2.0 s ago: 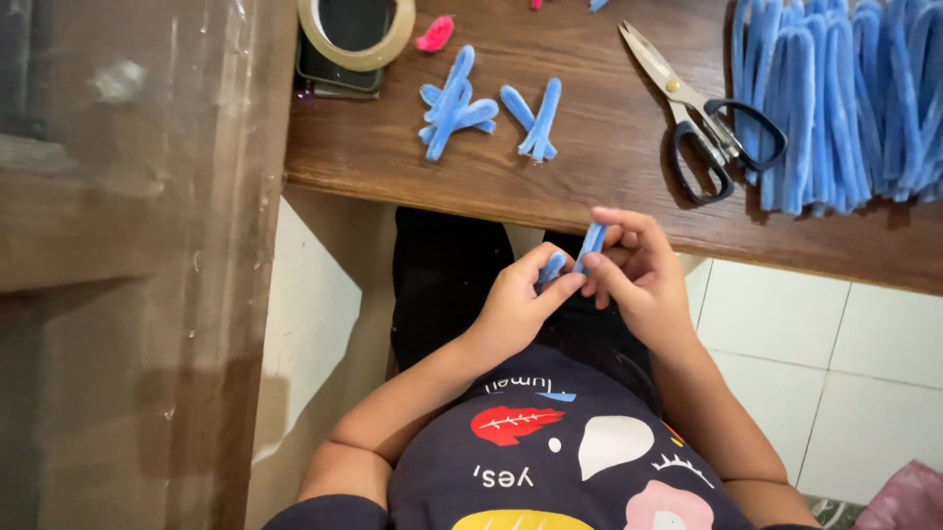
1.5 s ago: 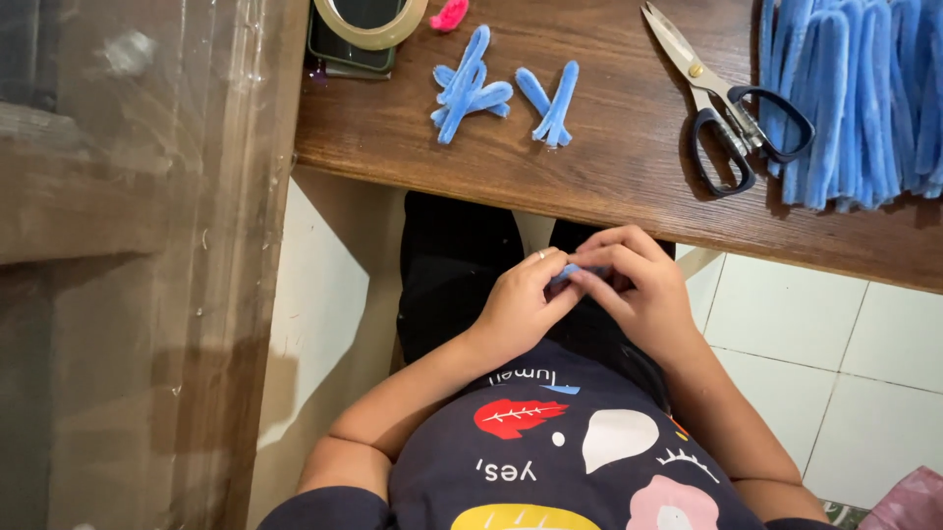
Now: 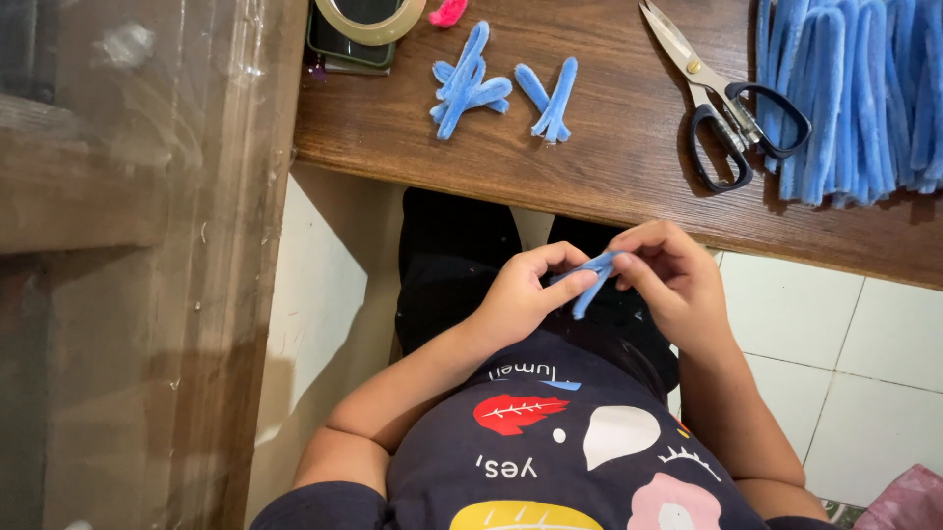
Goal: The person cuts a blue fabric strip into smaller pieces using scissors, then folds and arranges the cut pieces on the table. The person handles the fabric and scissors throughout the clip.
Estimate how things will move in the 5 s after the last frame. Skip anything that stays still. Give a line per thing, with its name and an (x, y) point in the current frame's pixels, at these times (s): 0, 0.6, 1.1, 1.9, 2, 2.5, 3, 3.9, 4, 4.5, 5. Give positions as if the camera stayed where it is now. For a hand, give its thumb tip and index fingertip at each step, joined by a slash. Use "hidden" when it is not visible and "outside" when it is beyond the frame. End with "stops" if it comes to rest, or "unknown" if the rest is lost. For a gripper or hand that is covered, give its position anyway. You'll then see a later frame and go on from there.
folded blue pipe cleaner: (592, 274) (583, 266) (577, 269) (561, 267) (560, 269) (545, 268) (546, 252) (559, 236) (553, 234) (572, 254) (579, 292)
folded blue pipe cleaner: (558, 97) (558, 97) (558, 97) (558, 97) (558, 97) (558, 97) (564, 121) (586, 217) (572, 215) (611, 224) (601, 255)
left hand: (597, 275)/(598, 273) (594, 275)/(591, 274) (586, 267)/(580, 269) (583, 268)/(584, 257) (580, 271)/(583, 256) (550, 261)/(561, 283) (550, 243)/(565, 257) (569, 232)/(590, 224) (563, 228)/(585, 220) (576, 239)/(595, 241) (592, 273)/(597, 282)
right hand: (620, 256)/(619, 249) (612, 265)/(613, 258) (599, 259)/(602, 248) (590, 255)/(590, 255) (584, 257)/(584, 260) (598, 98)/(563, 86) (572, 103)/(567, 100) (593, 223)/(596, 206) (601, 220)/(605, 211) (642, 222)/(641, 208) (617, 249)/(621, 235)

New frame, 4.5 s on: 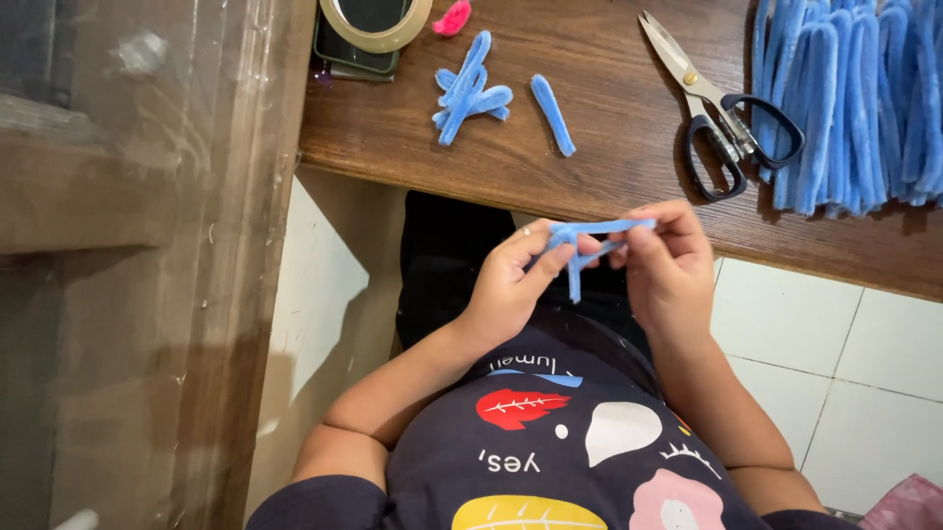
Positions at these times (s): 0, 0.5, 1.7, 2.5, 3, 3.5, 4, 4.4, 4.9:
folded blue pipe cleaner: (569, 259) (575, 296) (564, 270) (523, 235) (580, 264) (574, 274) (577, 296) (578, 282) (575, 280)
folded blue pipe cleaner: (607, 230) (597, 260) hidden hidden hidden hidden hidden hidden hidden
folded blue pipe cleaner: (553, 115) (553, 115) (553, 115) (550, 171) (587, 235) (612, 252) (586, 264) hidden hidden
left hand: (573, 245)/(592, 247) (588, 278)/(593, 286) (573, 263)/(582, 262) (530, 223)/(548, 225) (590, 261)/(596, 255) (585, 269)/(593, 276) (593, 283)/(590, 296) (585, 274)/(592, 283) (589, 271)/(595, 268)
right hand: (638, 228)/(638, 214) (613, 255)/(617, 241) (574, 246)/(576, 248) (570, 201)/(584, 193) (587, 240)/(589, 231) (625, 231)/(617, 223) (600, 253)/(595, 244) (594, 258)/(589, 243) (590, 258)/(589, 251)

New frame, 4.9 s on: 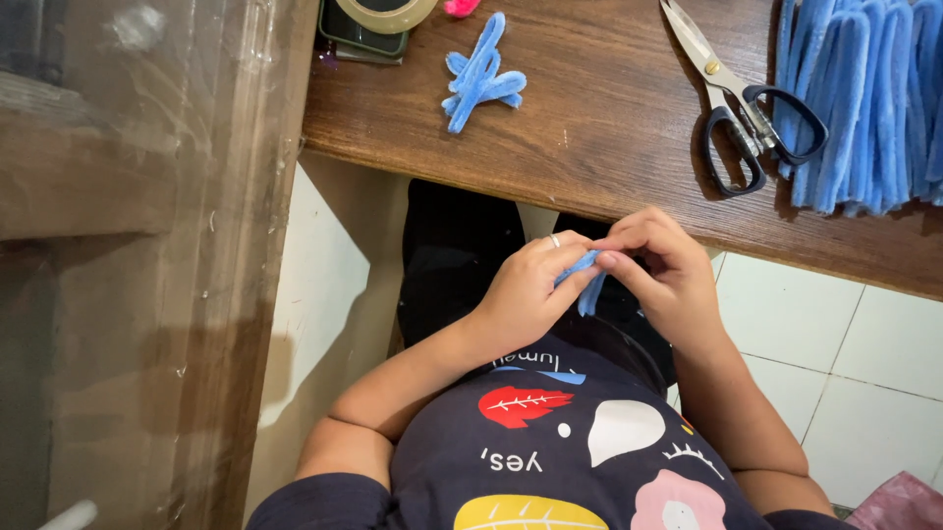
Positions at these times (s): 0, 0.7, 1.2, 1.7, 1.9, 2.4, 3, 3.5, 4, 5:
folded blue pipe cleaner: (585, 275) (587, 271) (589, 272) (590, 267) (599, 265) (593, 269) (597, 263) (586, 259) (601, 262) (604, 266)
left hand: (600, 267)/(605, 263) (590, 273)/(602, 255) (593, 276)/(592, 263) (602, 267)/(598, 257) (605, 270)/(599, 263) (605, 269)/(599, 256) (608, 259)/(605, 254) (601, 254)/(594, 247) (594, 236)/(615, 246) (603, 278)/(614, 279)
right hand: (601, 253)/(600, 246) (599, 245)/(610, 243) (602, 249)/(610, 246) (612, 241)/(619, 237) (618, 243)/(624, 242) (609, 250)/(615, 248) (617, 240)/(618, 242) (606, 234)/(610, 238) (618, 231)/(633, 228) (610, 251)/(628, 244)

